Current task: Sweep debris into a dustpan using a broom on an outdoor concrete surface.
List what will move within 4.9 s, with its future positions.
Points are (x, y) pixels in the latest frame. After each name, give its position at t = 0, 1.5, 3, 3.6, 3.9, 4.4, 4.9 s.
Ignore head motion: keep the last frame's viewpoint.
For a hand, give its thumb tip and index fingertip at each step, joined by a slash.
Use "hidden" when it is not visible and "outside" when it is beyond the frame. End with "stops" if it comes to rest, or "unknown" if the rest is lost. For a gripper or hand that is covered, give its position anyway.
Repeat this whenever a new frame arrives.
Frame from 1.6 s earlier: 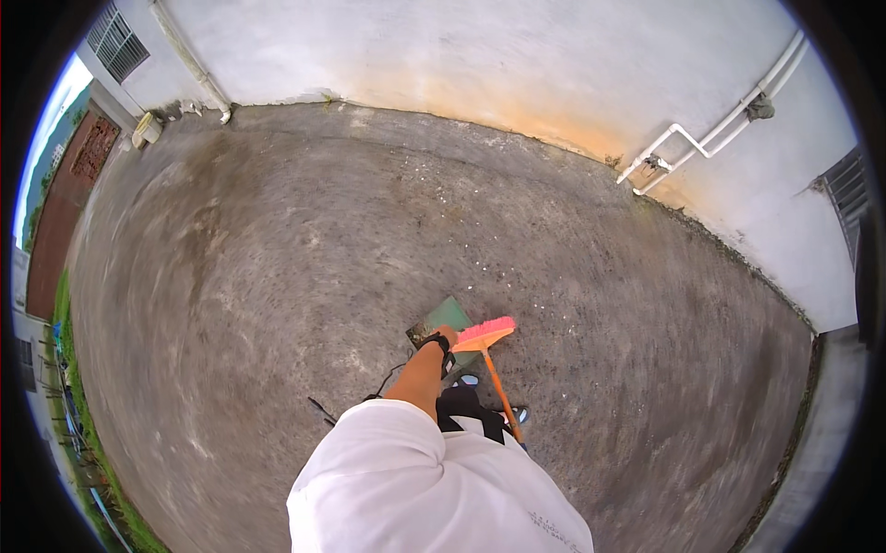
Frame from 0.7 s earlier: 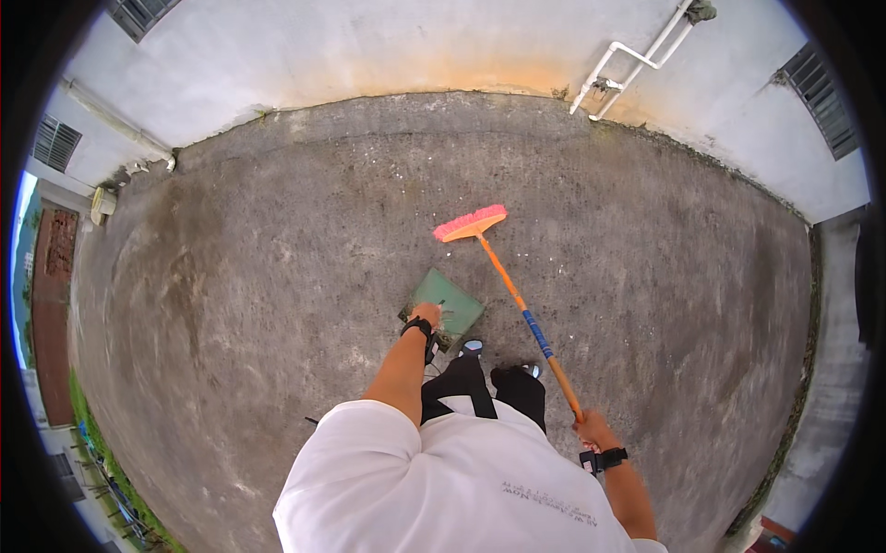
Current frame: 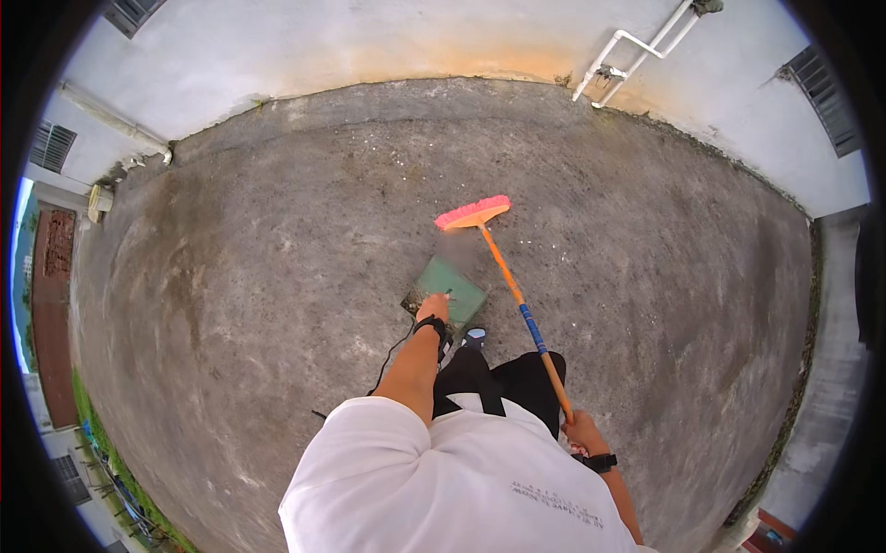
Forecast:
orange broom with pink bristles: (512, 286) (516, 296) (661, 371) (611, 383) (551, 405) (601, 408) (562, 415)
green long-handled dustpan: (444, 294) (453, 304) (572, 302) (579, 319) stops
left hand: (444, 292)/(439, 300) (424, 286)/(418, 289) (539, 247)/(529, 252) (574, 284)/(564, 282) (579, 298)/(568, 297) (572, 298)/(565, 292) (571, 298)/(561, 296)
right hand: (566, 420)/(568, 421) (563, 422)/(568, 422) (608, 458)/(606, 465) (558, 488)/(552, 498) (503, 522)/(500, 527) (514, 506)/(512, 511) (485, 528)/(481, 532)

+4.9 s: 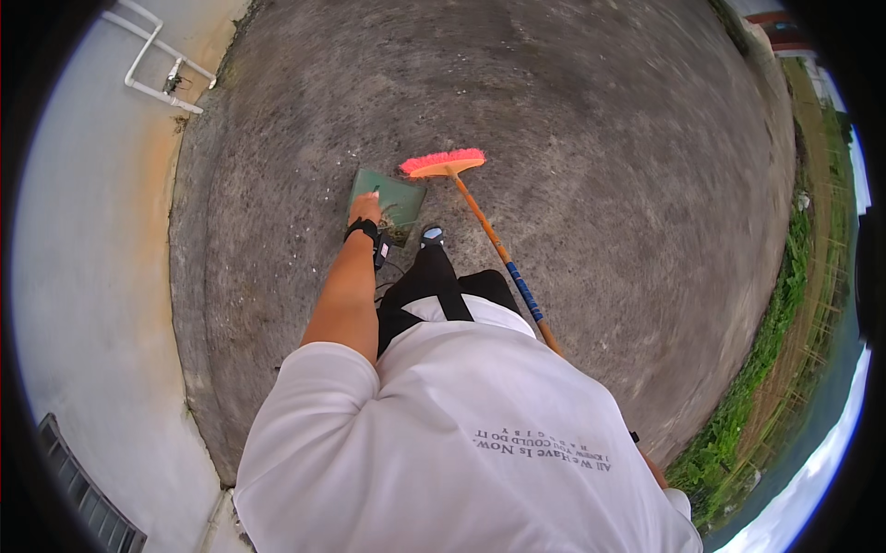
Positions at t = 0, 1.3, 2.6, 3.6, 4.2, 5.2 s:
orange broom with pink bristles: (500, 247) (530, 248) (555, 164) (531, 151) (550, 155) (619, 130)
green long-handled dustpan: (390, 205) (427, 190) (433, 185) (419, 184) (419, 184) (459, 171)
left hand: (376, 189)/(374, 195) (418, 170)/(412, 178) (450, 158)/(452, 149) (500, 263)/(513, 256) (495, 221)/(496, 216) (434, 167)/(429, 175)
right hand: (574, 387)/(578, 390) (567, 415)/(569, 419) (573, 280)/(578, 288) (573, 248)/(580, 255) (583, 262)/(588, 271) (615, 222)/(616, 226)

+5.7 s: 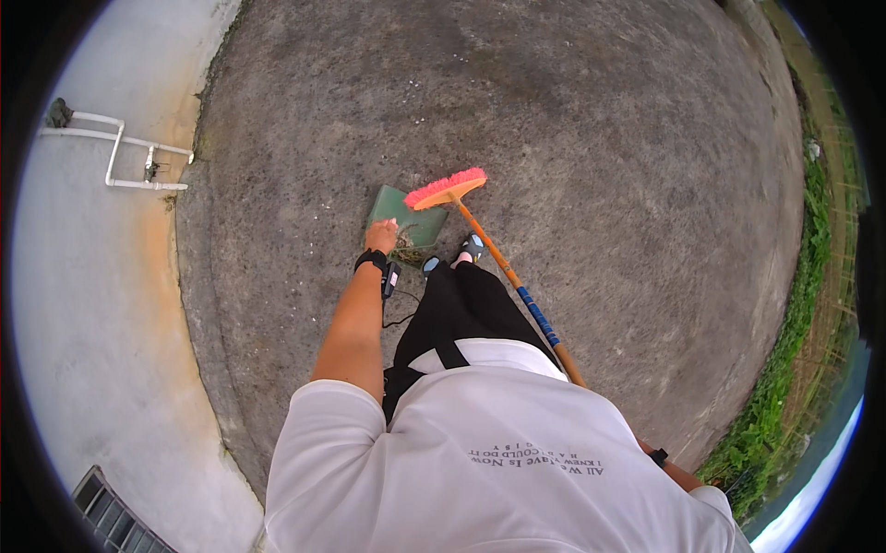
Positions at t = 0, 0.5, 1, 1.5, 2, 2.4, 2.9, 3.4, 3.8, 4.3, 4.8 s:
orange broom with pink bristles: (508, 270) (572, 175) (534, 265) (534, 207) (545, 217) (573, 107) outside (540, 55) (544, 26) (559, 39) (597, 43)
green long-handled dustpan: (408, 225) (422, 222) (418, 215) (430, 235) (445, 225) (455, 195) (457, 114) (449, 77) (446, 81) (464, 69) (485, 53)
left hand: (393, 218)/(392, 222) (406, 216)/(403, 220) (412, 204)/(409, 209) (425, 217)/(420, 227) (411, 210)/(406, 217) (395, 184)/(395, 192) (402, 111)/(403, 120) (422, 71)/(421, 81) (429, 77)/(424, 87) (446, 65)/(441, 73) (443, 33)/(444, 40)
right hand: (592, 419)/(598, 420) (631, 310)/(634, 312) (665, 367)/(668, 366) (648, 321)/(652, 315) (666, 329)/(664, 331) (669, 223)/(671, 226) (597, 69)/(603, 74) (671, 124)/(675, 126) (668, 108)/(674, 113) (669, 121)/(673, 125) (685, 142)/(685, 150)

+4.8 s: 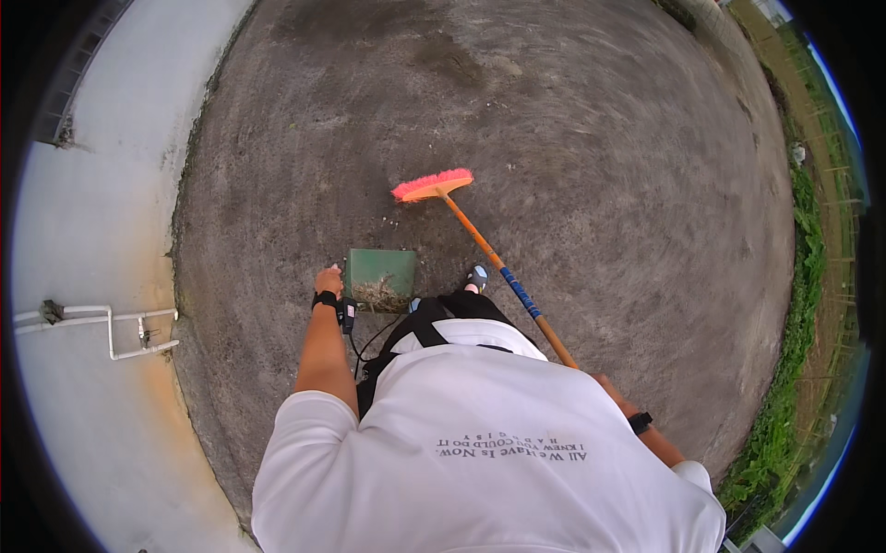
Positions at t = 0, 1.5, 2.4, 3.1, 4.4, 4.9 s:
orange broom with pink bristles: (491, 256) (330, 51) (375, 68) (353, 37) (407, 62) (462, 80)
green long-handled dustpan: (379, 279) (358, 184) (411, 172) (434, 162) (420, 150) (423, 155)
left hand: (336, 262)/(340, 265) (334, 204)/(342, 212) (387, 207)/(395, 214) (419, 195)/(426, 201) (407, 168)/(416, 173) (412, 163)/(416, 170)
right hand: (578, 384)/(579, 388) (414, 76)/(421, 75) (484, 62)/(488, 62) (437, 48)/(442, 47) (522, 36)/(526, 35) (576, 37)/(576, 36)

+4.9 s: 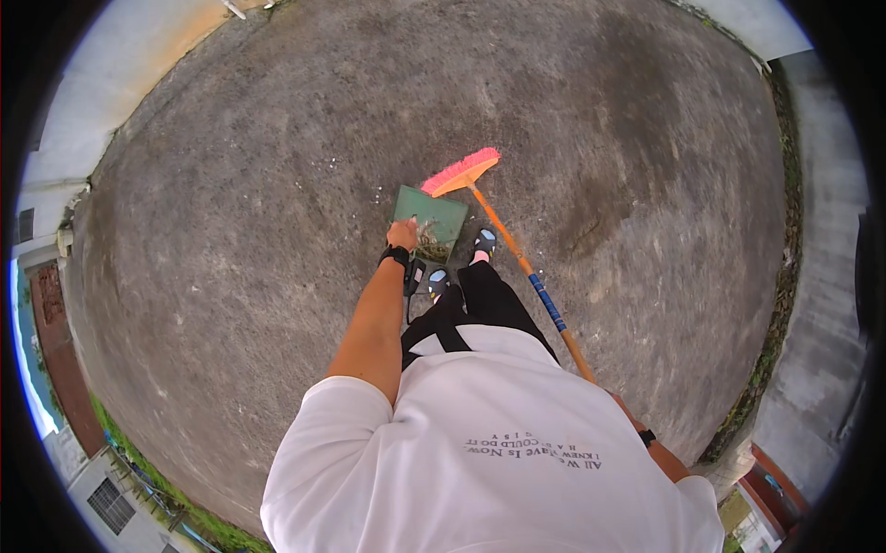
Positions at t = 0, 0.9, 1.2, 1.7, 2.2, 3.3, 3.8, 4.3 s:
orange broom with pink bristles: (522, 259) (502, 294) (498, 330) (563, 281) (511, 367) (504, 391) (565, 400) (647, 400)
green long-handled dustpan: (429, 224) (416, 244) (416, 252) (426, 277) (441, 305) (465, 317) (493, 326) (552, 329)
left hand: (413, 215)/(411, 220) (410, 228)/(405, 230) (402, 233)/(398, 232) (390, 256)/(390, 256) (420, 285)/(416, 284) (465, 294)/(459, 286) (488, 284)/(485, 286) (553, 279)/(547, 285)
right hand: (593, 401)/(597, 400) (547, 439)/(553, 436) (545, 471)/(554, 471) (572, 406)/(572, 408) (541, 481)/(549, 480) (502, 506)/(505, 503) (518, 494)/(518, 495) (579, 463)/(578, 466)

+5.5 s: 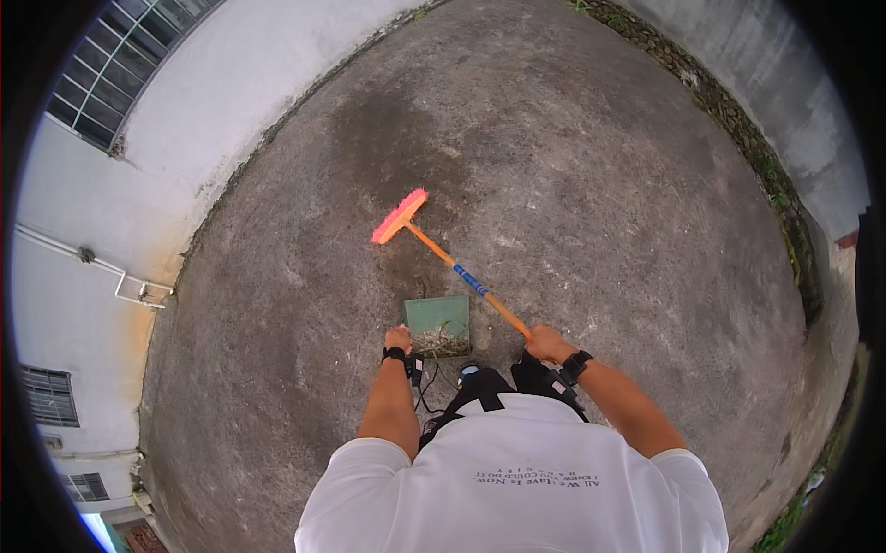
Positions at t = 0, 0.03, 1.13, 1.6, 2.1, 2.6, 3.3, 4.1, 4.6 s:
orange broom with pink bristles: (446, 257) (445, 262) (612, 156) (641, 129) (626, 86) (579, 49) outside outside (573, 29)
green long-handled dustpan: (439, 325) (433, 327) (502, 262) (528, 173) (537, 135) (540, 114) (519, 55) (516, 46) (517, 46)
left hand: (404, 321)/(410, 325) (396, 325)/(403, 329) (450, 220)/(455, 239) (478, 154)/(481, 169) (488, 112)/(495, 123) (493, 97)/(497, 106) (496, 53)/(501, 61) (501, 44)/(507, 50) (508, 44)/(513, 50)
right hand: (537, 343)/(538, 343) (538, 344)/(539, 344) (663, 274)/(663, 275) (681, 226)/(682, 228) (684, 159)/(684, 161) (651, 96)/(651, 99) (567, 17)/(568, 20) (586, 6)/(587, 8) (647, 19)/(649, 20)

